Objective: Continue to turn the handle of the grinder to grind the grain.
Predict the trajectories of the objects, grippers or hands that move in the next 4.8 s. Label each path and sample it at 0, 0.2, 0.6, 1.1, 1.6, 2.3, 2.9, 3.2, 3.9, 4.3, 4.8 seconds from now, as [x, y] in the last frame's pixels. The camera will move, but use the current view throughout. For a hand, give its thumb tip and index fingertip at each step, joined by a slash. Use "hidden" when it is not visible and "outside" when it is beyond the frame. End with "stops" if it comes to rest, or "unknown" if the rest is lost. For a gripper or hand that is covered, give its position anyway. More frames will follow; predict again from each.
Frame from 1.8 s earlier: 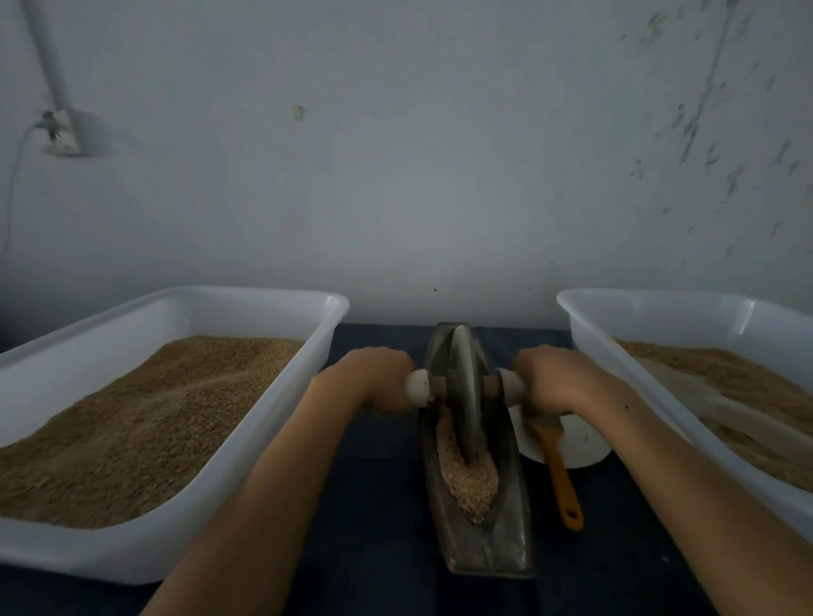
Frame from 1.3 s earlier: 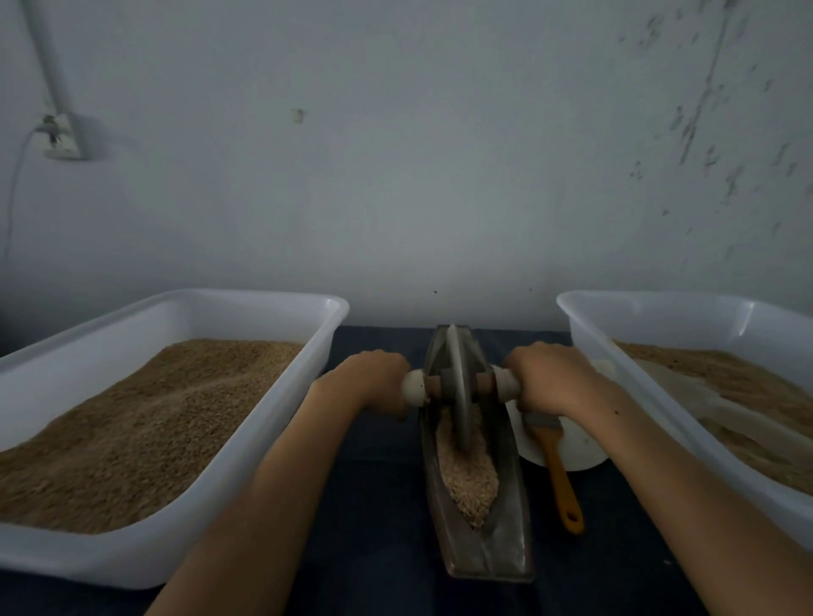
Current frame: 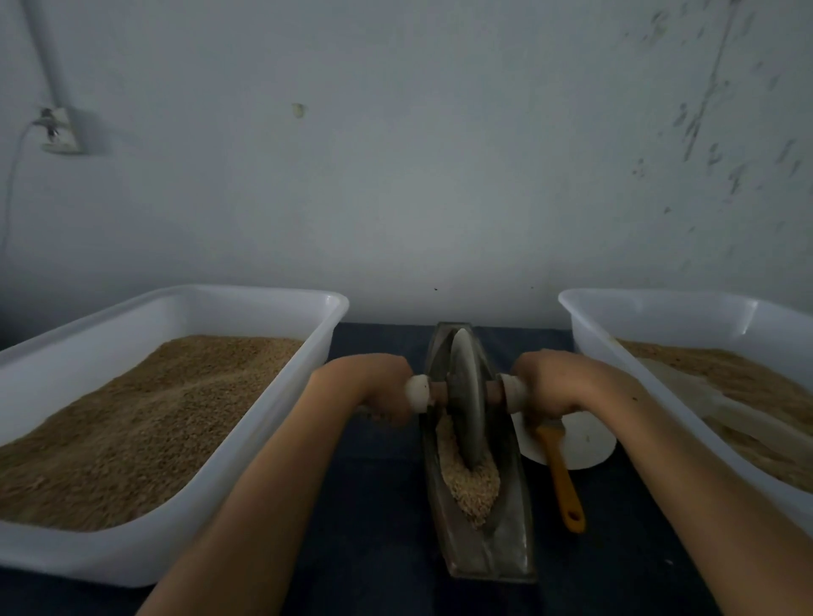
metal grinding wheel with white handles: [466, 394] [463, 381] [463, 379] [470, 396] [467, 374] [462, 379] [467, 400] [465, 384] [470, 403] [462, 375] [466, 397]
left hand: [402, 419]/[402, 408] [405, 408]/[407, 383] [405, 405]/[409, 376] [400, 424]/[400, 412] [409, 382]/[413, 360] [402, 398]/[403, 374] [391, 436]/[390, 424] [402, 407]/[402, 382] [389, 436]/[389, 422] [400, 395]/[399, 368] [388, 431]/[391, 414]
right hand: [522, 418]/[525, 406] [516, 391]/[514, 384] [517, 383]/[511, 377] [529, 430]/[531, 418] [523, 387]/[513, 379] [516, 381]/[511, 375] [521, 433]/[527, 410] [513, 413]/[518, 392] [525, 442]/[520, 420] [506, 379]/[508, 377] [522, 432]/[522, 415]

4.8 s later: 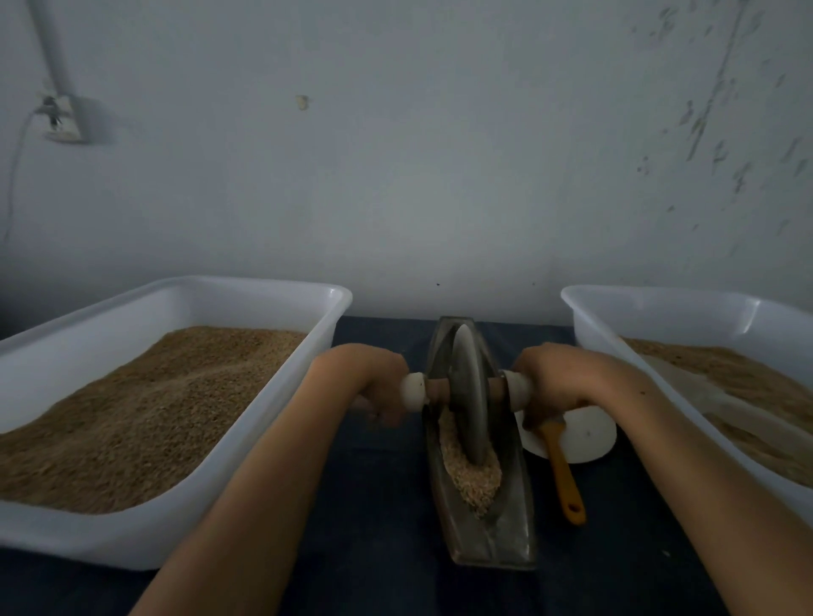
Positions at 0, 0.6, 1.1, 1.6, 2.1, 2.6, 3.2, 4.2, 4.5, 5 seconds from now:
metal grinding wheel with white handles: [467, 390] [459, 364] [469, 388] [464, 371] [468, 389] [465, 372] [459, 369] [462, 366] [460, 381] [461, 380]
left hand: [390, 422]/[394, 406] [400, 380]/[403, 358] [394, 413]/[397, 399] [399, 393]/[404, 363] [395, 412]/[400, 389] [397, 384]/[404, 360] [401, 385]/[403, 366] [404, 367]/[407, 353] [398, 404]/[401, 386] [400, 403]/[401, 387]
right hand: [523, 425]/[523, 409] [508, 358]/[509, 362] [521, 425]/[526, 409] [510, 383]/[505, 375] [520, 422]/[518, 404] [517, 388]/[510, 376] [518, 373]/[509, 367] [518, 367]/[510, 365] [518, 394]/[514, 380] [518, 389]/[514, 381]

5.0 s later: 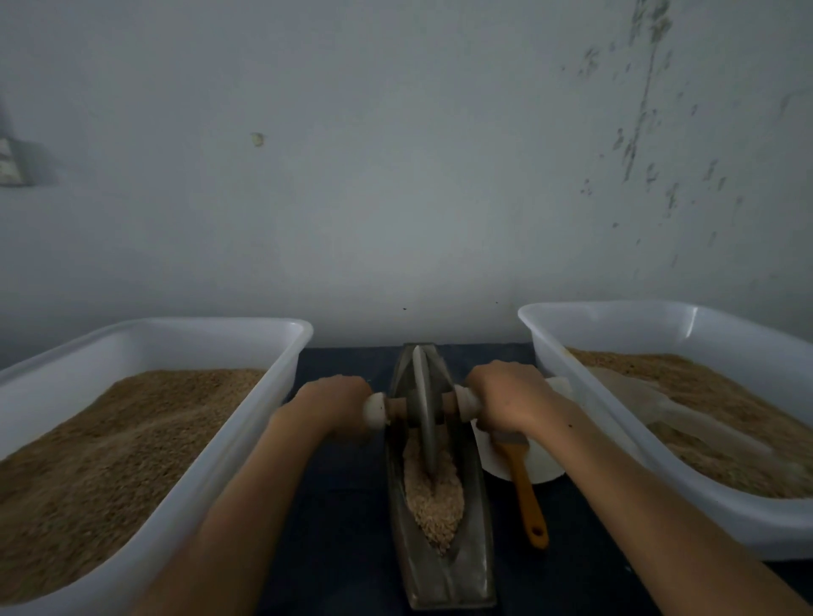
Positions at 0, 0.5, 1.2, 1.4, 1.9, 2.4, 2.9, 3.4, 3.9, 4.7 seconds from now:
metal grinding wheel with white handles: [424, 408] [427, 409] [422, 395] [426, 403] [429, 404] [426, 409] [427, 396] [427, 417] [427, 392] [424, 402]
left hand: [365, 437]/[365, 420] [363, 435]/[365, 408] [368, 412]/[368, 391] [367, 425]/[370, 397] [370, 423]/[372, 398] [363, 441]/[366, 414] [369, 403]/[370, 387] [359, 452]/[361, 433] [371, 398]/[371, 381] [366, 427]/[366, 404]
right hand: [480, 412]/[476, 405] [480, 429]/[478, 411] [470, 384]/[462, 383] [478, 410]/[472, 398] [477, 418]/[474, 406] [475, 428]/[474, 412] [473, 397]/[468, 392] [478, 442]/[476, 419] [476, 395]/[470, 390] [480, 403]/[473, 393]

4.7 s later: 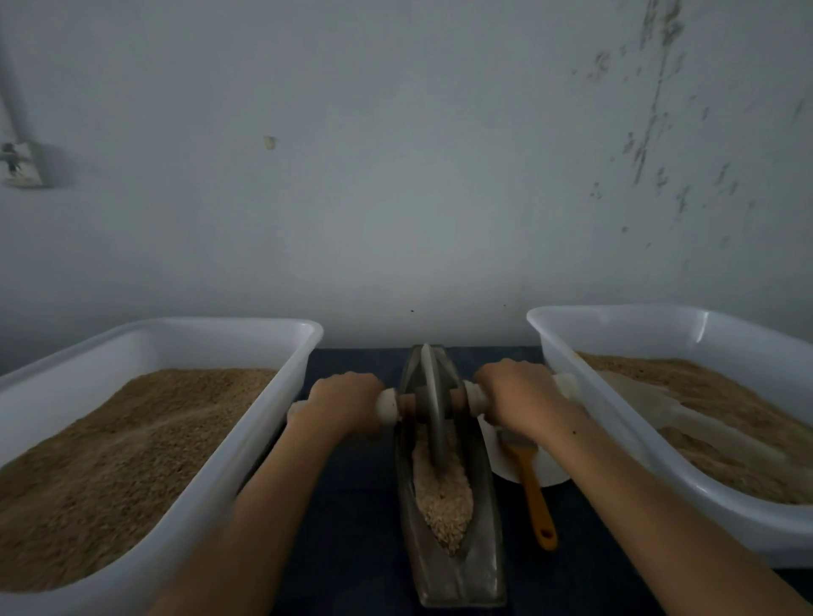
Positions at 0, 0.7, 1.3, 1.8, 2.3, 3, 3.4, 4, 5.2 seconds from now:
metal grinding wheel with white handles: [433, 404] [437, 422] [433, 402] [438, 407] [435, 410] [434, 393] [438, 423] [433, 396] [432, 402]
left hand: [376, 428]/[375, 404] [368, 460]/[372, 444] [374, 428]/[373, 402] [372, 437]/[372, 410] [370, 442]/[371, 419] [373, 407]/[373, 387] [363, 463]/[364, 449] [374, 416]/[373, 390] [381, 421]/[377, 403]
right hand: [489, 405]/[482, 395] [498, 450]/[502, 433] [488, 406]/[483, 396] [493, 424]/[493, 411] [491, 427]/[492, 411] [484, 390]/[481, 388] [500, 453]/[505, 435] [482, 395]/[478, 390] [472, 412]/[464, 375]

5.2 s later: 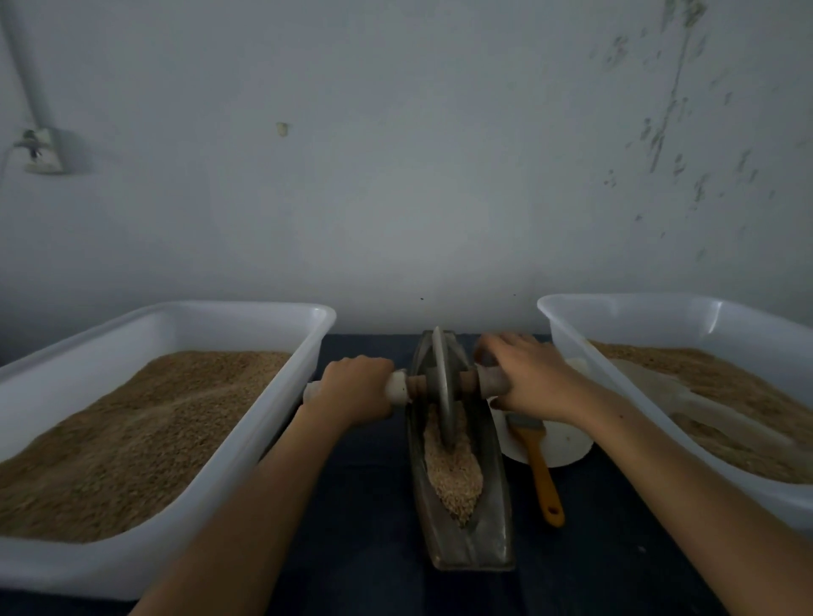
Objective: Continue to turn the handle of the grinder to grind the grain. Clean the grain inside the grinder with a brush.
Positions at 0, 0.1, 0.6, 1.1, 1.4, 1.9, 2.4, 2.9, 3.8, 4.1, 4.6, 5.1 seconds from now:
metal grinding wheel with white handles: [443, 385] [444, 385] [444, 384] [437, 354] [429, 309] [424, 305] [420, 301] [416, 300] [419, 302] stops
orange-handled brush: [537, 462] [537, 462] [540, 468] [523, 426] [524, 371] [465, 369] [476, 354] [468, 387] [479, 409] [474, 397] [472, 410] [482, 397]
left hand: [393, 402]/[390, 385] [394, 402]/[390, 386] [396, 397]/[389, 395] [397, 376]/[389, 381] [391, 340]/[380, 340] [386, 338]/[377, 335] [381, 333]/[372, 330] [378, 331]/[368, 330] [384, 337]/[374, 334] stops
right hand: [482, 394]/[476, 359] [481, 386]/[472, 353] [525, 433]/[507, 421] [516, 431]/[505, 417] [516, 362]/[511, 365] [438, 367]/[438, 376] [456, 351]/[473, 363] [447, 385]/[459, 395] [460, 358]/[471, 390] [456, 361]/[465, 391] [451, 362]/[459, 393] [463, 343]/[469, 379]

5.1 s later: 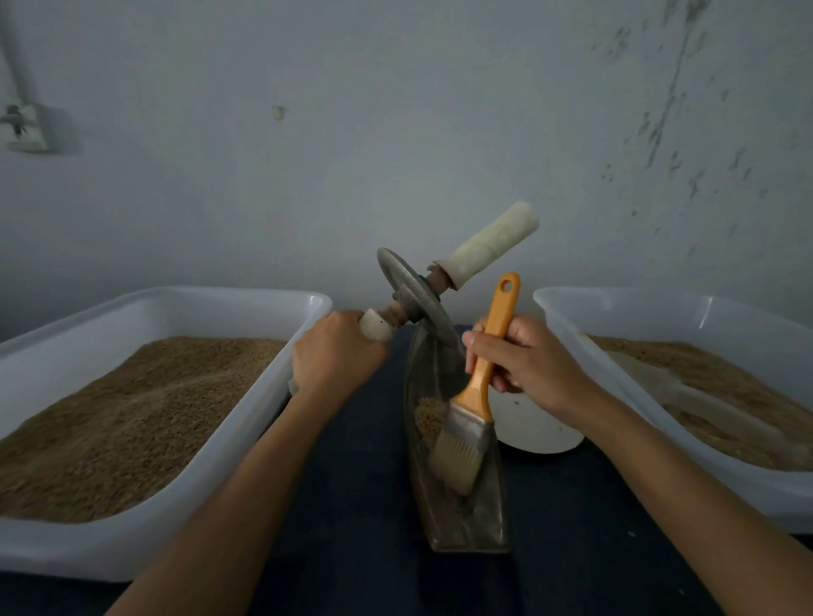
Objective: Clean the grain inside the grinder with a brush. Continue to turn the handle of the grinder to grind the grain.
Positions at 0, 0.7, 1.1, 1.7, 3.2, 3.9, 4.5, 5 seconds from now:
metal grinding wheel with white handles: [417, 296] [417, 299] [420, 303] [434, 320] [443, 375] [438, 368] [443, 380] [437, 372]
orange-handled brush: [479, 385] [522, 349] [531, 338] [515, 414] [514, 445] stops
left hand: [378, 326]/[369, 325] [377, 328]/[369, 330] [379, 330]/[371, 333] [387, 342]/[378, 349] [391, 392]/[388, 381] [392, 374]/[386, 360] [390, 403]/[387, 383] [390, 377]/[386, 367]
right hand: [461, 331]/[467, 367] [528, 314]/[527, 344] [537, 296]/[539, 333] [505, 410]/[496, 401] [495, 379]/[474, 349] [494, 365]/[473, 341] [486, 378]/[492, 380] [493, 370]/[479, 355]

